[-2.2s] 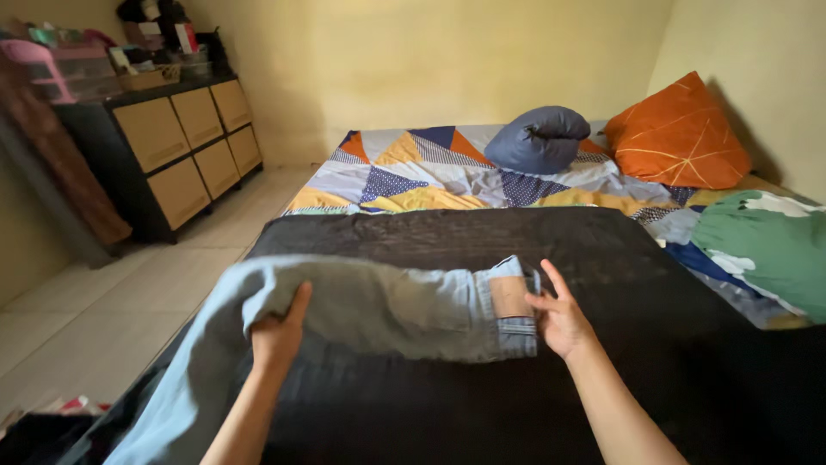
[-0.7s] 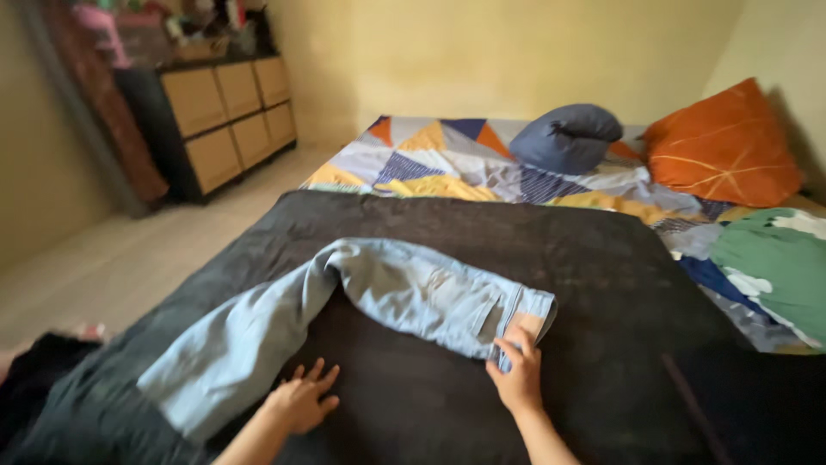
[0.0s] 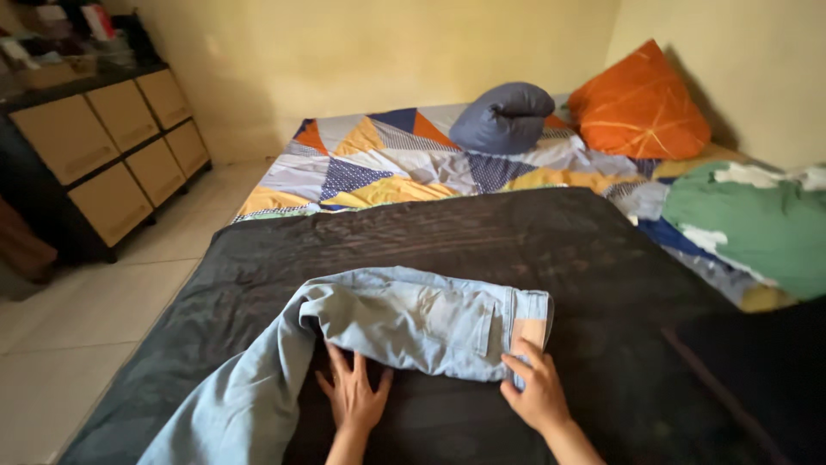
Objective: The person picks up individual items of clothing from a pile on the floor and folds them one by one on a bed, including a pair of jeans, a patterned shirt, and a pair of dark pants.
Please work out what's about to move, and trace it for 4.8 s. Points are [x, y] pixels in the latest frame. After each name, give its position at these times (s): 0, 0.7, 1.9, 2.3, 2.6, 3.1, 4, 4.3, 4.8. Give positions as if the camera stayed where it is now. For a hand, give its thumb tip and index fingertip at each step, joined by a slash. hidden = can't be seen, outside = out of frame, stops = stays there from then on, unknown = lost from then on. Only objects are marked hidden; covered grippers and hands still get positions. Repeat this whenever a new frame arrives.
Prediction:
light blue jeans: [348, 310] [395, 353] [421, 363] [394, 323] [440, 347] [440, 338] [425, 329] [414, 310] [417, 337]
left hand: [393, 372]/[364, 337] [371, 376]/[373, 342] [405, 366]/[417, 351] [475, 358]/[464, 315] [438, 362]/[427, 328] [344, 350]/[328, 330] [271, 330]/[271, 327] [225, 306]/[222, 289] [249, 345]/[231, 359]
right hand: [509, 381]/[507, 354] [564, 289]/[564, 280] [543, 309]/[532, 281] [593, 213]/[568, 212] [625, 205]/[588, 203] [669, 203]/[656, 202] [678, 216]/[672, 216] [652, 242]/[648, 234] [644, 252]/[643, 246]

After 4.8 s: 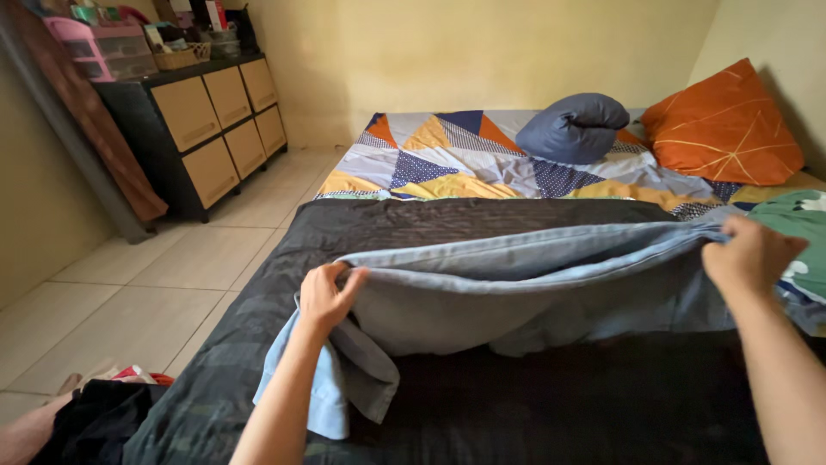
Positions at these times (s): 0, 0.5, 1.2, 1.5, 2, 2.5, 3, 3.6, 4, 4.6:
light blue jeans: [497, 294] [500, 291] [482, 222] [476, 301] [458, 307] [502, 318] [490, 250] [460, 304] [464, 211] [463, 326]
left hand: [360, 276]/[342, 287] [299, 281]/[293, 284] [270, 236]/[272, 224] [316, 338]/[313, 337] [337, 319]/[307, 333] [341, 303]/[335, 304] [254, 220]/[258, 226] [249, 257]/[252, 262] [210, 221]/[216, 222] [251, 341]/[243, 351]
right hand: [723, 248]/[722, 243] [764, 246]/[761, 247] [745, 258]/[743, 255] [686, 346]/[710, 341] [648, 309]/[718, 302] [729, 297]/[805, 287] unknown

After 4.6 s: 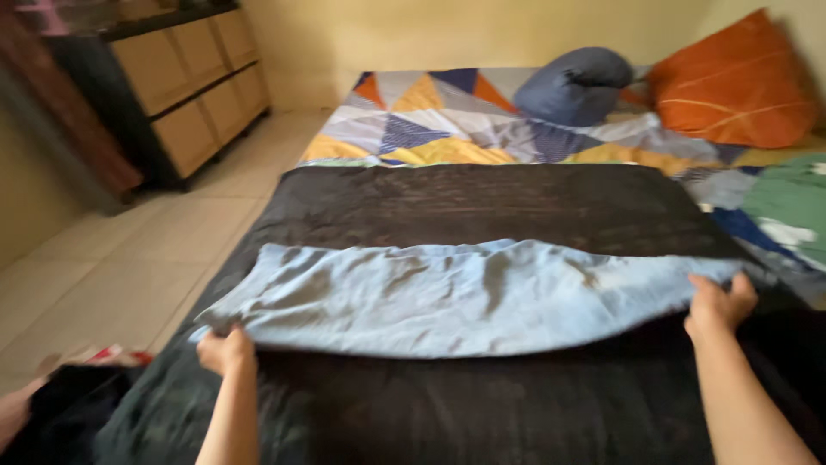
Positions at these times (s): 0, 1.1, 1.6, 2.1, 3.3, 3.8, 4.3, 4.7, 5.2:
light blue jeans: [458, 300] [488, 310] [489, 320] [468, 324] [492, 309] [471, 313] [464, 330] [484, 323] [474, 317]
left hand: [236, 319]/[229, 329] [569, 246]/[563, 242] [389, 249]/[389, 253] [299, 255]/[301, 235] [439, 256]/[432, 256] [335, 253]/[332, 241] [280, 269]/[288, 260] [279, 259]/[287, 253] [259, 259]/[246, 255]
right hand: [694, 271]/[727, 259] [785, 334]/[824, 328] unknown

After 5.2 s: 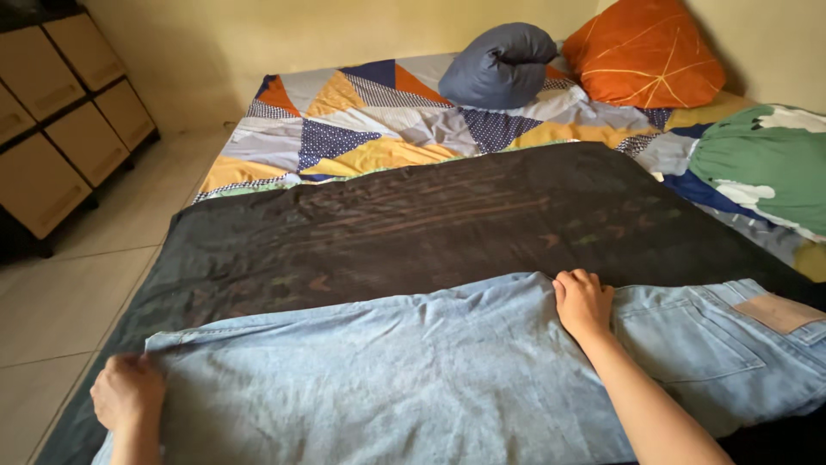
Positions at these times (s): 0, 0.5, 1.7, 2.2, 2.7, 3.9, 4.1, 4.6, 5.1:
light blue jeans: [445, 375] [443, 374] [464, 379] [443, 386] [449, 384] [303, 391] [305, 398] [519, 393] [462, 409]
left hand: [151, 355]/[131, 352] [165, 332]/[173, 334] [262, 346]/[248, 319] [550, 377]/[528, 330] [469, 379]/[439, 338] [160, 439]/[158, 442] [166, 448]/[145, 454] [225, 414]/[244, 418] [358, 367]/[399, 377]
right hand: [555, 280]/[559, 281] [542, 279]/[541, 272] [537, 289]/[543, 284] [743, 433]/[762, 429] [710, 324]/[731, 311] [423, 357]/[438, 347] [434, 365]/[445, 345] [619, 322]/[609, 292] [382, 358]/[398, 341]

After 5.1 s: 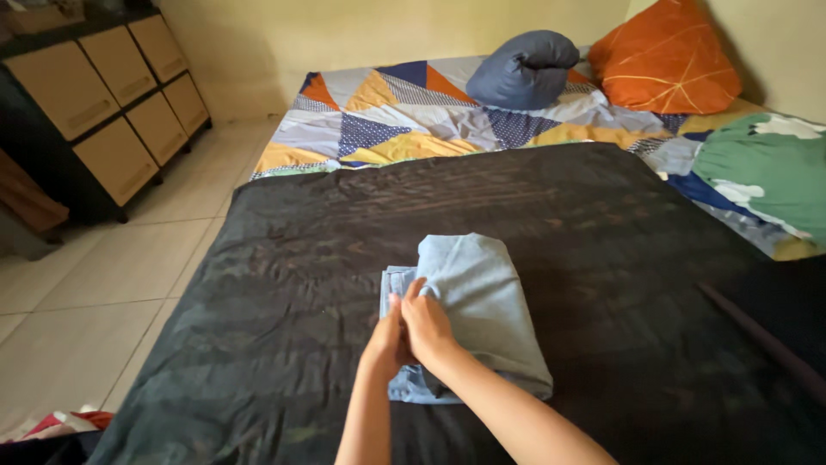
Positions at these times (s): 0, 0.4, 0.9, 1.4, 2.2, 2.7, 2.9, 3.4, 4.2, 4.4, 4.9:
light blue jeans: [471, 316] [450, 313] [450, 317] [450, 317] [450, 317] [446, 326] [443, 320] [454, 326] [538, 365] [590, 311] [724, 147]
left hand: [393, 293]/[424, 308] [383, 314]/[387, 320] [387, 317]/[378, 306] [399, 313]/[394, 285] [429, 317]/[388, 289] [413, 336]/[374, 338] [413, 336]/[381, 336] [407, 327]/[419, 330] [434, 307]/[474, 302] [452, 287]/[506, 266] [588, 192]/[615, 186]
right hand: [411, 290]/[424, 281] [387, 321]/[385, 308] [384, 292]/[380, 270] [444, 271]/[457, 250] [469, 349]/[484, 311] [430, 276]/[429, 255] [420, 266]/[426, 250] [527, 300]/[524, 315] [630, 353]/[599, 346] [682, 318]/[647, 310] [768, 182]/[754, 181]

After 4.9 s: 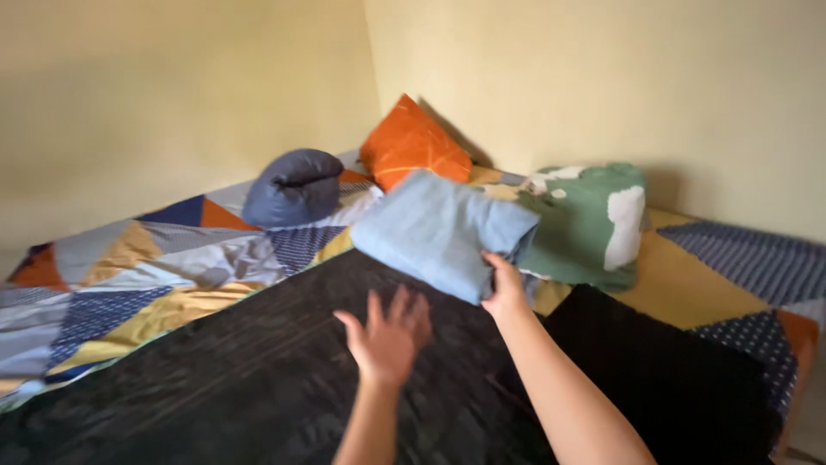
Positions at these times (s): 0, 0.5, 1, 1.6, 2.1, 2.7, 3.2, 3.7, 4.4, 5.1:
light blue jeans: [441, 235] [456, 304] [469, 317] hidden hidden hidden hidden hidden hidden hidden
left hand: [336, 325]/[371, 299] [427, 377]/[409, 357] [425, 431]/[393, 404] outside unknown
right hand: [485, 255]/[479, 253] [494, 298]/[525, 278] [438, 383]/[438, 342] outside unknown

